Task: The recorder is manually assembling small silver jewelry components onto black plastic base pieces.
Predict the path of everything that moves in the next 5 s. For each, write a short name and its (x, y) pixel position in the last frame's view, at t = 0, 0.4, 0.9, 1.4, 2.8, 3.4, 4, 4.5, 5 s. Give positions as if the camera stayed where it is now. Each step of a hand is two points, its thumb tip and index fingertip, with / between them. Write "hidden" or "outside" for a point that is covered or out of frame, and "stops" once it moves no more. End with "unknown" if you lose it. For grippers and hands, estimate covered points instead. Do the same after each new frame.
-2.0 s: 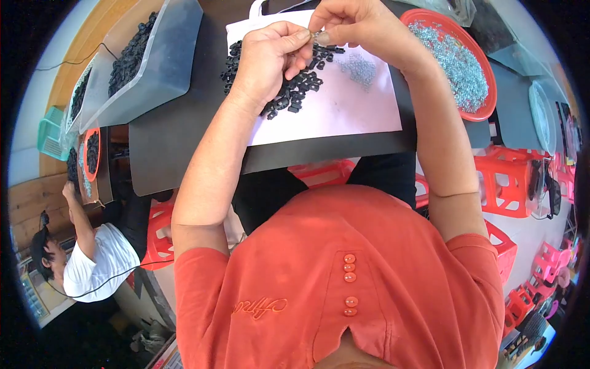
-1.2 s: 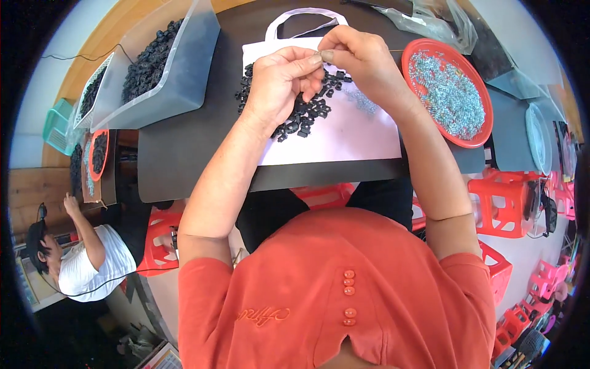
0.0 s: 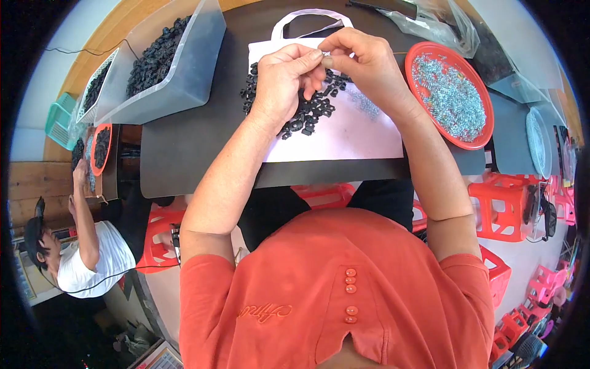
small silver metal spring: (325, 54) (324, 50) (324, 51) (326, 51) (332, 65) (328, 63) (326, 55) (332, 57) hidden
left hand: (316, 51)/(321, 63) (318, 50)/(323, 63) (318, 49)/(322, 55) (323, 53)/(325, 60) (326, 63)/(320, 47) (322, 59)/(320, 47) (322, 53)/(325, 59) (323, 55)/(328, 63) (334, 72)/(333, 75)
right hand: (328, 58)/(326, 51) (329, 54)/(324, 51) (329, 54)/(325, 46) (331, 49)/(326, 48) (333, 54)/(323, 45) (331, 59)/(323, 44) (328, 50)/(323, 40) (336, 52)/(327, 40) (341, 53)/(334, 39)

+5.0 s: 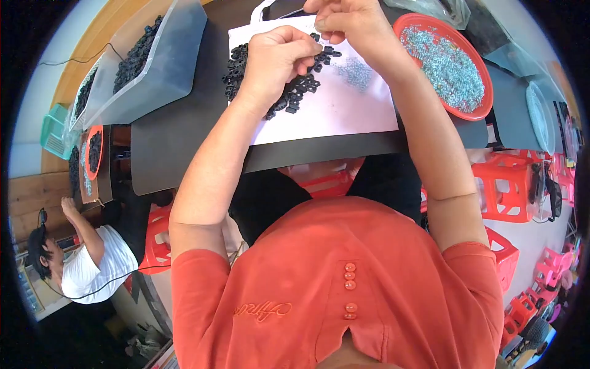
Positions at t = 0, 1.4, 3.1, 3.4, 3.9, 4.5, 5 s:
left hand: (315, 47)/(314, 50) (283, 15)/(293, 23) (301, 14)/(302, 28) (297, 9)/(299, 24) (260, 27)/(257, 29) (275, 52)/(270, 49) (271, 36)/(275, 33)
right hand: (319, 26)/(310, 13) (302, 16)/(300, 19) (306, 9)/(304, 11) (308, 7)/(302, 9) outside/(313, 6) (303, 14)/(305, 21) (302, 18)/(299, 21)

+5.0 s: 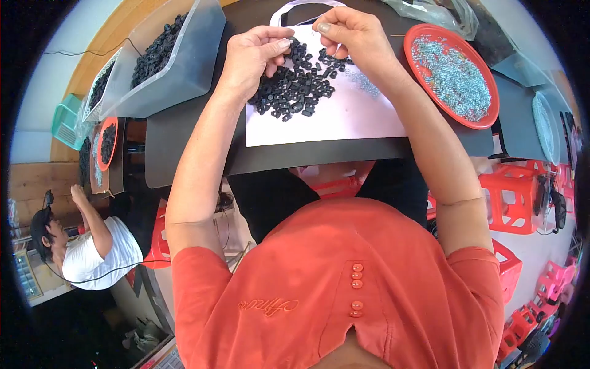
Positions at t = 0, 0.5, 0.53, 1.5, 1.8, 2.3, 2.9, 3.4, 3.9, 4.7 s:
small black plastic base piece: (290, 41) (315, 32) (316, 31) (301, 34) (281, 27) (285, 20) (294, 28) (304, 31) (309, 36) (311, 41)
left hand: (290, 42)/(293, 39) (310, 32)/(316, 33) (310, 31)/(316, 32) (295, 31)/(301, 31) (280, 27)/(282, 28) (269, 26)/(276, 25) (285, 24)/(293, 24) (297, 29)/(303, 29) (306, 35)/(309, 34) (310, 42)/(311, 41)
right hand: (319, 27)/(316, 29) (327, 24)/(325, 25) (327, 24)/(325, 25) (311, 39)/(305, 27) (290, 162)/(277, 156) (357, 235)/(365, 235) (335, 42)/(347, 37) (338, 42)/(342, 39) (316, 24)/(316, 31) (315, 34)/(315, 38)

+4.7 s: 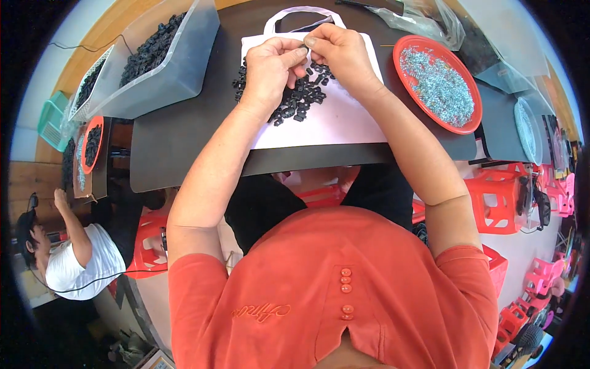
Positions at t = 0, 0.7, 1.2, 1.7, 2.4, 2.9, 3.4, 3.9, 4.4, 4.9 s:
left hand: (304, 49)/(304, 48) (303, 52)/(304, 53) (303, 55)/(304, 54) (305, 58)/(305, 57) (305, 56)/(306, 56) (301, 52)/(299, 51) (303, 46)/(306, 49) (276, 27)/(274, 28) (226, 11)/(222, 1) (308, 61)/(313, 54)
right hand: (308, 42)/(308, 46) (311, 46)/(309, 50) (314, 48)/(309, 48) (315, 49)/(312, 47) (312, 53)/(316, 49) (311, 49)/(308, 41) (303, 55)/(311, 40) (303, 47)/(313, 27) (357, 7)/outside (347, 15)/(352, 11)

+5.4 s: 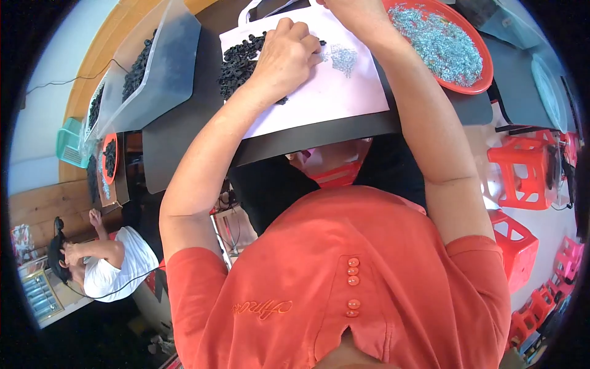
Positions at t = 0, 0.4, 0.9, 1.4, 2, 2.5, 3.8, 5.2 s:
small silver metal spring: (324, 56) (323, 47) (296, 24) (296, 24) (298, 26) (297, 21) (283, 17) (289, 18)
left hand: (315, 57)/(315, 49) (314, 46)/(311, 43) (292, 25)/(294, 31) (293, 26)/(294, 25) (297, 29)/(294, 28) (296, 26)/(299, 29) (275, 20)/(293, 27) (283, 21)/(294, 27)
right hand: outside outside (294, 11)/(304, 17) (295, 17)/(295, 17) (301, 19)/(294, 15) (296, 16)/(292, 12) (288, 7)/(283, 3) (291, 10)/(287, 1)

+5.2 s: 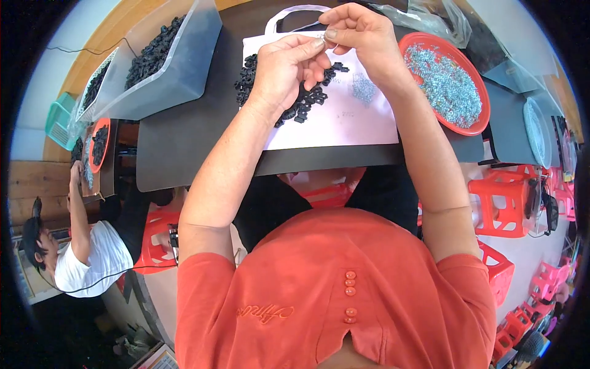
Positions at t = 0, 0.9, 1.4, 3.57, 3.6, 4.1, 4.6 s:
small silver metal spring: (324, 39) (325, 44) (339, 26) (323, 33) (327, 33) (320, 35) (313, 37)
small black plastic base piece: hidden hidden hidden hidden hidden (265, 71) (296, 55)
left hand: (318, 40)/(326, 48) (330, 54)/(317, 52) (335, 78)/(332, 68) (363, 311)/(375, 281) (352, 308)/(367, 279) (264, 77)/(265, 65) (298, 64)/(291, 59)
right hand: (327, 31)/(326, 21) (327, 38)/(320, 24) (344, 20)/(341, 11) (328, 28)/(327, 33) (329, 28)/(328, 33) (322, 30)/(322, 34) (314, 33)/(317, 37)

